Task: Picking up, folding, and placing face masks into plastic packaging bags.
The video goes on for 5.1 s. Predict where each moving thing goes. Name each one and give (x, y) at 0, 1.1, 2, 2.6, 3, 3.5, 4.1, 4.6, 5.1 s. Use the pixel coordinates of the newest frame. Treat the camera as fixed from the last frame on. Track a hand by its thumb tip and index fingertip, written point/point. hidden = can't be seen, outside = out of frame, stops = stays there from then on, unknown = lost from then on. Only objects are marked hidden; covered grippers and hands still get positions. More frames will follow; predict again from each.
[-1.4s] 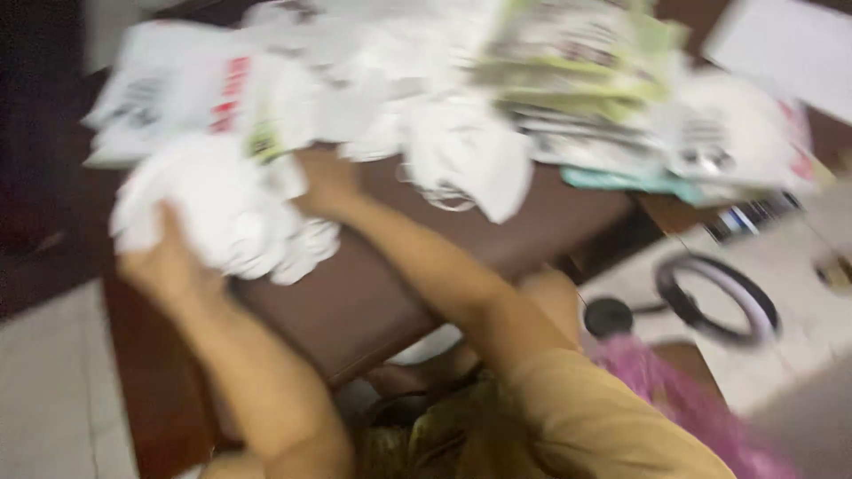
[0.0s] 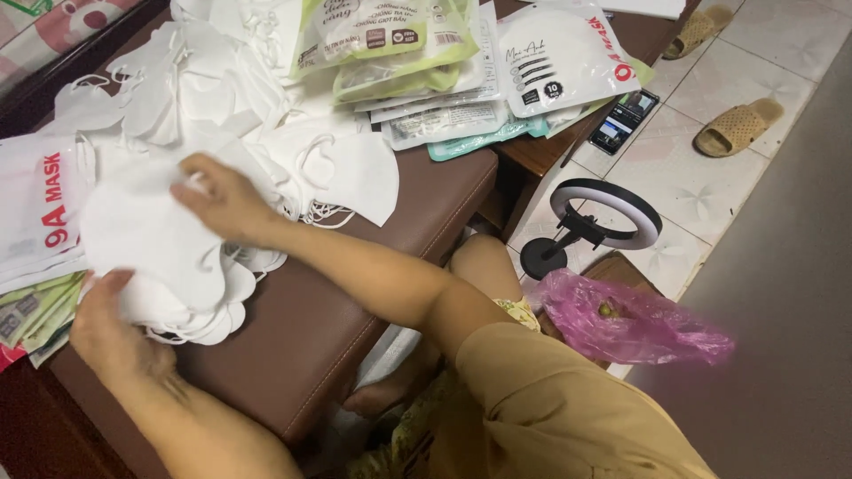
stack of white face masks: (160, 259) (173, 275) (146, 274) (140, 286) (139, 279) (143, 275) (146, 277) (147, 265) (13, 333)
white face mask: hidden (232, 197) (150, 254) hidden hidden hidden hidden hidden hidden
white face mask: hidden hidden hidden (221, 223) (207, 203) (212, 196) (142, 259) hidden hidden
left hand: (115, 281)/(112, 265) (131, 276)/(126, 267) (102, 287)/(88, 261) (106, 309)/(96, 292) (105, 295)/(89, 280) (108, 297)/(97, 278) (124, 278)/(109, 269) (133, 277)/(12, 281) (16, 363)/outside
right hand: (179, 192)/(179, 172) (243, 177)/(223, 143) (179, 223)/(181, 211) (241, 220)/(224, 171) (241, 205)/(222, 149) (237, 186)/(229, 170) (178, 246)/(150, 221) (172, 253)/(158, 176) (190, 225)/(170, 196)

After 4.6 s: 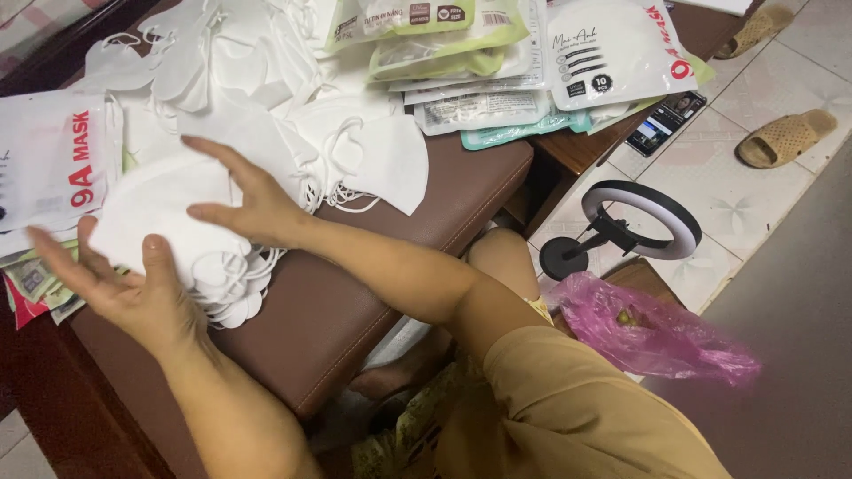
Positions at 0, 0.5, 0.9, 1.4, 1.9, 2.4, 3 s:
stack of white face masks: (173, 229) (42, 283) (30, 302) (28, 315) (108, 281) (63, 312) (69, 299)
white face mask: hidden (201, 257) (184, 275) (155, 234) (106, 268) hidden hidden
left hand: (158, 239)/(43, 234) (43, 313)/(3, 294) (27, 330)/outside (22, 329)/outside (88, 284)/(76, 284) (36, 323)/outside (68, 314)/(51, 286)
right hand: (198, 218)/(189, 138) (217, 191)/(199, 160) (202, 261)/(170, 220) (189, 213)/(173, 181) (168, 230)/(167, 191) (212, 253)/(195, 201) (201, 208)/(195, 206)

